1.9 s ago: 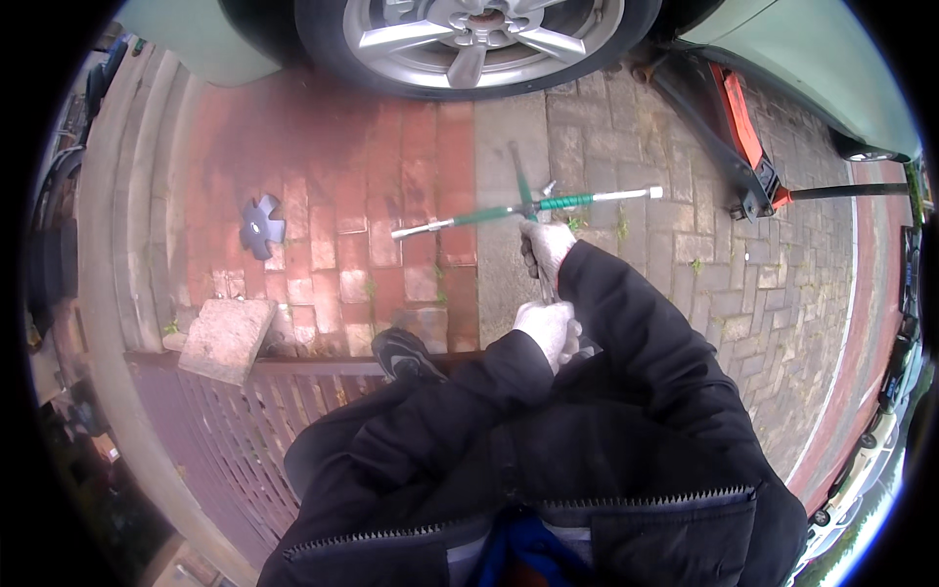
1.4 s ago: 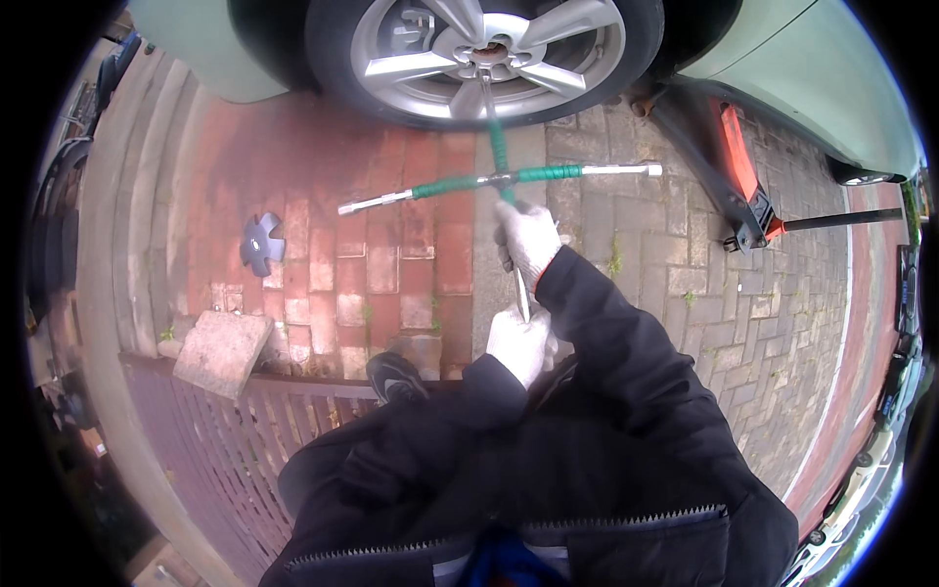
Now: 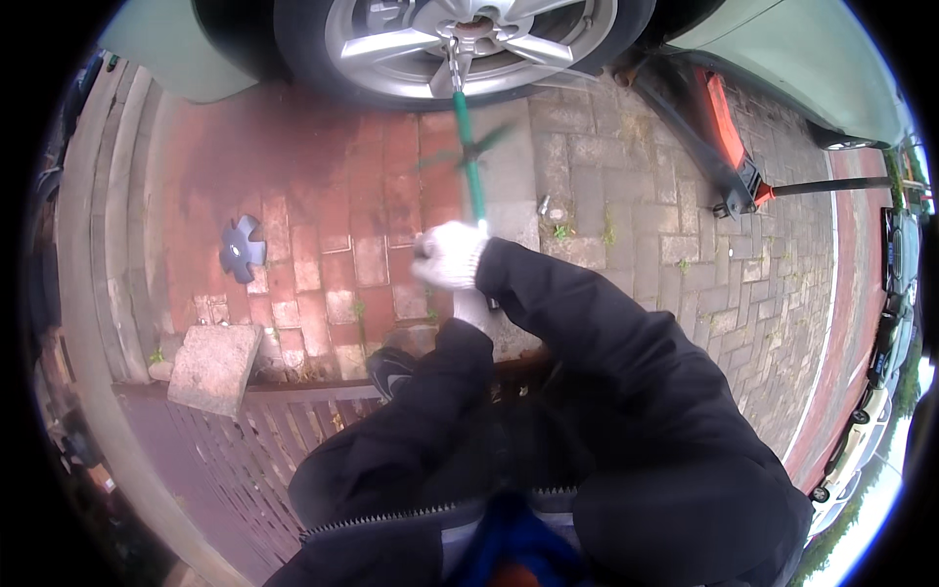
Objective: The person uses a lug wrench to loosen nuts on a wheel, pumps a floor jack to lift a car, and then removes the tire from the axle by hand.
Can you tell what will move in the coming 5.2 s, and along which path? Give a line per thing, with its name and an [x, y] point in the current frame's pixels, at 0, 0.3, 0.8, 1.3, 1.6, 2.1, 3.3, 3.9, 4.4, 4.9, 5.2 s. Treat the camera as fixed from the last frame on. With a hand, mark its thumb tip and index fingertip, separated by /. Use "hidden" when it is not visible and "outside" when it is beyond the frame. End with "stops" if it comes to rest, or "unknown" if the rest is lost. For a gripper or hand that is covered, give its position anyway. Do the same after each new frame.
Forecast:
green cross lug wrench: [469, 151] [475, 150] [471, 152] [470, 154] [472, 151] [471, 158] [538, 278] [529, 145] [532, 141] [528, 140] [535, 131]
left hand: [470, 263]/[492, 255] [480, 252]/[506, 255] [486, 253]/[504, 266] [469, 250]/[493, 286] [476, 268]/[507, 260] [485, 258]/[507, 273] [553, 354]/[552, 362] [551, 266]/[548, 276] [560, 248]/[567, 263] [561, 246]/[559, 266] [538, 241]/[565, 249]
right hand: [421, 262]/[430, 258] [476, 189]/[495, 183] [463, 174]/[475, 182] [515, 154]/[495, 166] [362, 212]/[371, 184] [462, 192]/[468, 201] [512, 282]/[508, 289] [507, 163]/[507, 174] [588, 136]/[578, 147] [622, 127]/[612, 134] [419, 172]/[425, 159]

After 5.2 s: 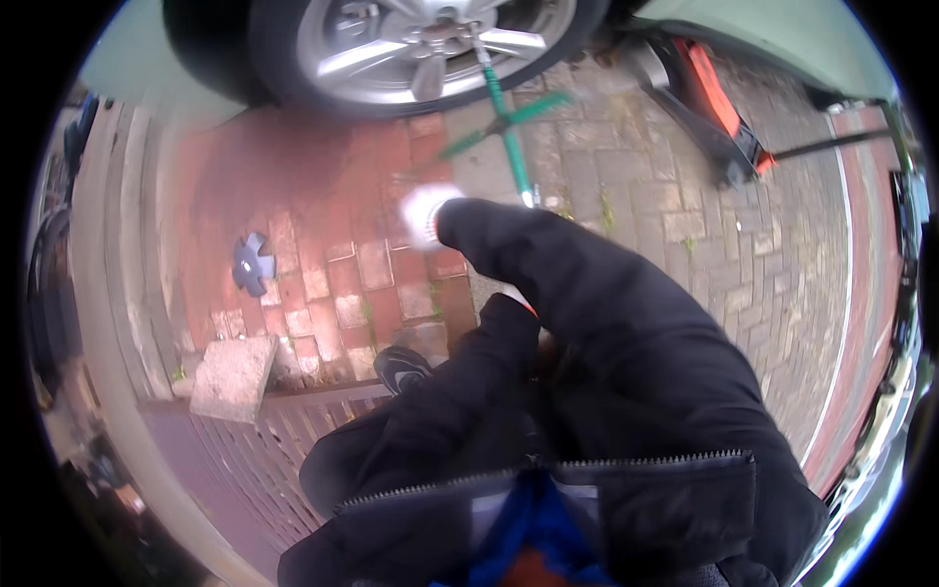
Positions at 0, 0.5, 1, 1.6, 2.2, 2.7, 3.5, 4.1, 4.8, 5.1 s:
green cross lug wrench: [505, 122] [509, 131] [506, 119] [505, 126] [504, 134] [506, 167] [500, 178] [481, 121] [477, 127] [488, 111]
left hand: [520, 229]/[548, 234] [520, 224]/[556, 242] [533, 229]/[557, 248] [528, 226]/[548, 250] [536, 234]/[547, 251] [546, 274]/[548, 290] [547, 293]/[544, 303] [537, 238]/[536, 253] [514, 235]/[540, 234] [512, 230]/[533, 239]
right hand: [394, 175]/[400, 162] [529, 155]/[541, 164] [510, 140]/[506, 163] [497, 143]/[505, 163] [490, 151]/[498, 164] [491, 185]/[498, 202] [483, 200]/[485, 211] [490, 123]/[477, 145] [374, 252]/[385, 239] [485, 166]/[505, 163]

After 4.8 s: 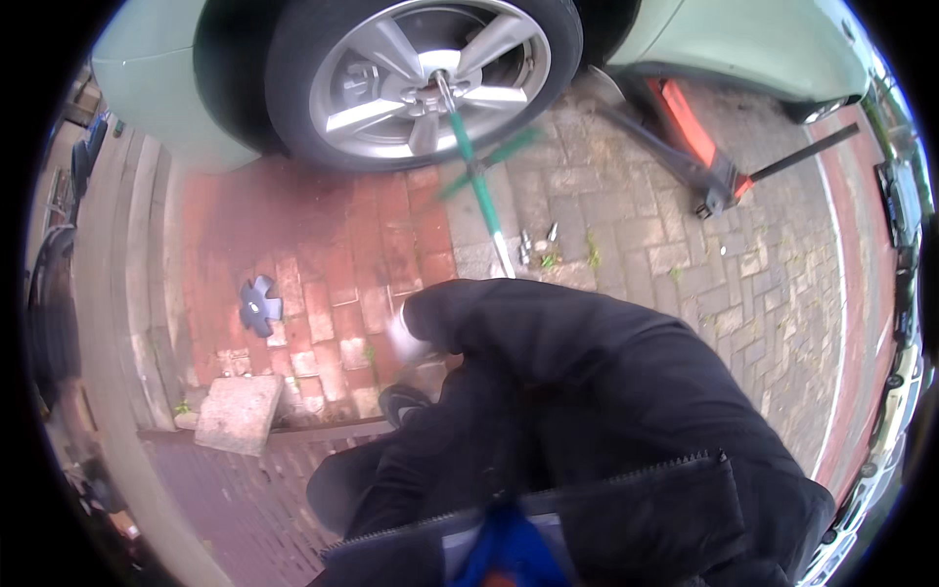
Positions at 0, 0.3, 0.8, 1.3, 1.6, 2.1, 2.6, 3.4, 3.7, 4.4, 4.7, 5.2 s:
green cross lug wrench: [475, 169] [485, 155] [475, 154] [486, 159] [478, 167] [470, 175] [507, 281] [437, 184] [427, 190] [435, 173] [443, 188] [441, 175]
left hand: [510, 267]/[533, 266] [508, 262]/[527, 270] [488, 254]/[515, 270] [497, 255]/[523, 271] [489, 261]/[514, 276] [516, 289]/[516, 297] [511, 378]/[509, 385] [475, 321]/[474, 317] [471, 319]/[462, 317] [476, 290]/[458, 285] [479, 295]/[491, 283] [490, 298]/[493, 289]
right hand: [383, 282]/[392, 271] [483, 204]/[501, 202] [469, 203]/[470, 223] [473, 196]/[478, 213] [464, 195]/[462, 211] [465, 195]/[465, 218] [488, 295]/[489, 312] [422, 220]/[430, 240] [421, 225]/[428, 243] [459, 173]/[450, 188] [440, 154]/[441, 146] [448, 226]/[460, 222]

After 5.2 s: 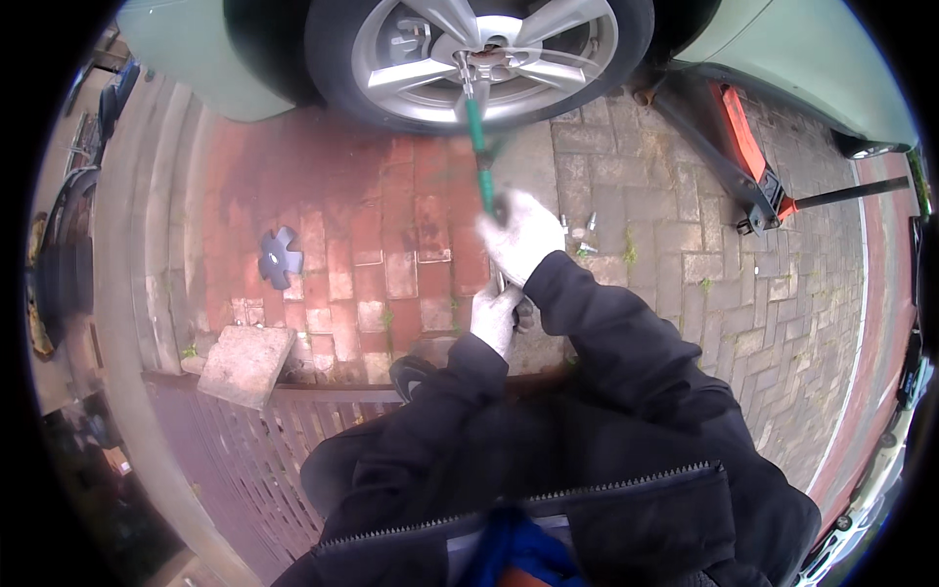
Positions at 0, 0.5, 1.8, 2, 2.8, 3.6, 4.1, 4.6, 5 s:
green cross lug wrench: [483, 158] [474, 156] [472, 177] [478, 215] [542, 296] [451, 258] [469, 271] stops
left hand: [519, 291]/[523, 281] [516, 278]/[519, 284] [523, 297]/[519, 303] [519, 332]/[513, 340] [518, 349]/[530, 367] [505, 332]/[493, 326] [342, 385]/[349, 379] [249, 506]/[260, 509] [283, 537]/[284, 534]
right hand: [485, 214]/[498, 210] [473, 209]/[472, 226] [472, 213]/[477, 223] [471, 248]/[475, 260] [521, 297]/[512, 311] [454, 305]/[470, 307] [526, 331]/[528, 345] unknown

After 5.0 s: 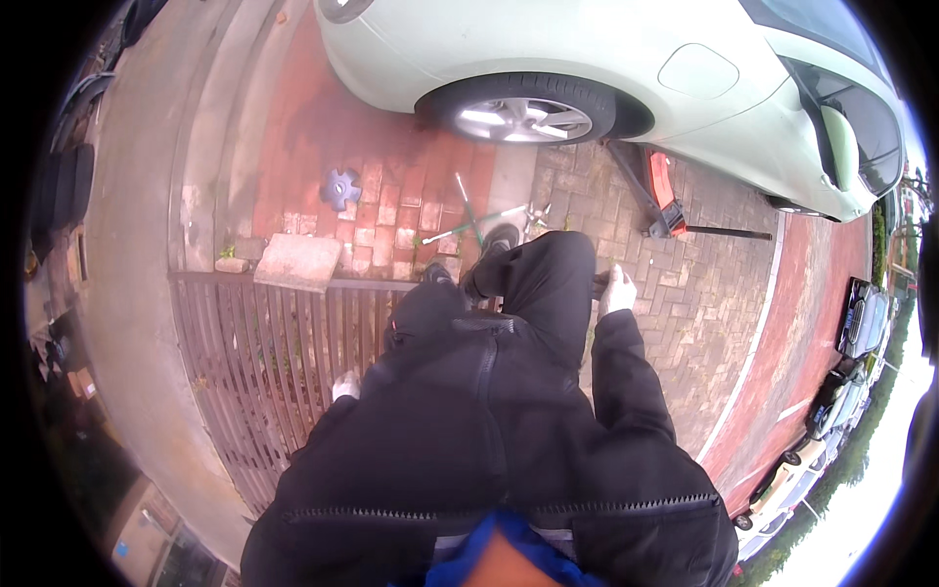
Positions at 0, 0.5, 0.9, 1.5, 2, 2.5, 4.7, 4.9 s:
left hand: [355, 371]/[350, 373] [360, 341]/[362, 344] [404, 323]/[403, 323] [379, 343]/[382, 346] [380, 339]/[383, 337] [380, 310]/[387, 315] [365, 346]/[376, 345] [389, 358]/[389, 358]
right hand: [617, 265]/[606, 275] [612, 334]/[603, 341] [614, 290]/[607, 298] [662, 268]/[657, 279] [660, 267]/[654, 279] [665, 244]/[660, 257] [658, 247]/[660, 260] [665, 230]/[669, 236]

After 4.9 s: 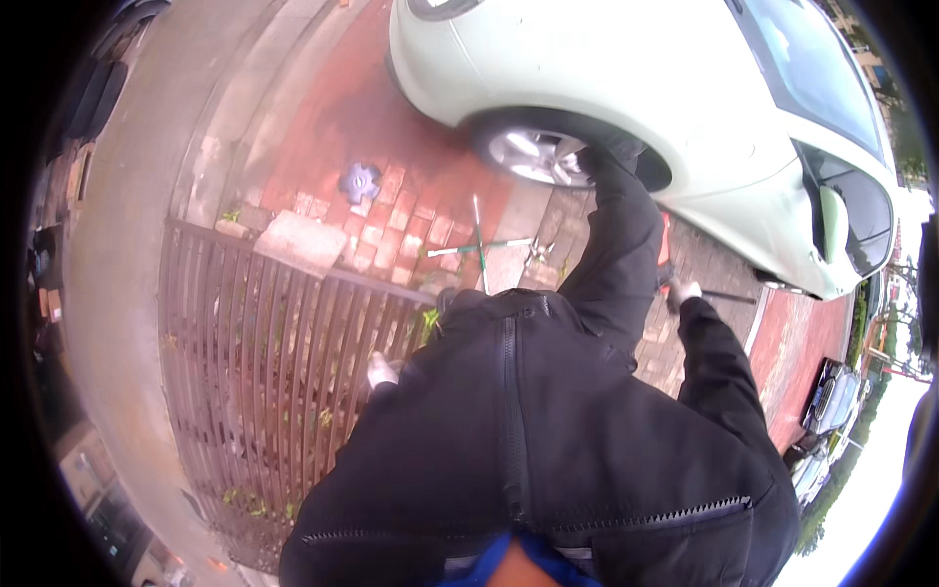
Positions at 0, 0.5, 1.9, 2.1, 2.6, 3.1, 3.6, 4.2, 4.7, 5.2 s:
left hand: [382, 354]/[380, 355] [354, 361]/[364, 364] [374, 350]/[387, 350] [373, 379]/[381, 381] [385, 317]/[396, 320] [367, 355]/[373, 356] [370, 316]/[382, 317] [388, 336]/[398, 341] [372, 342]/[380, 346] [364, 354]/[372, 358]
right hand: [666, 277]/[668, 283] [659, 268]/[658, 279] [681, 310]/[681, 321] [667, 295]/[667, 306] [667, 296]/[667, 307] [651, 309]/[651, 317] [670, 333]/[672, 344] [674, 276]/[672, 287] [661, 286]/[660, 294] [646, 311]/[644, 320]

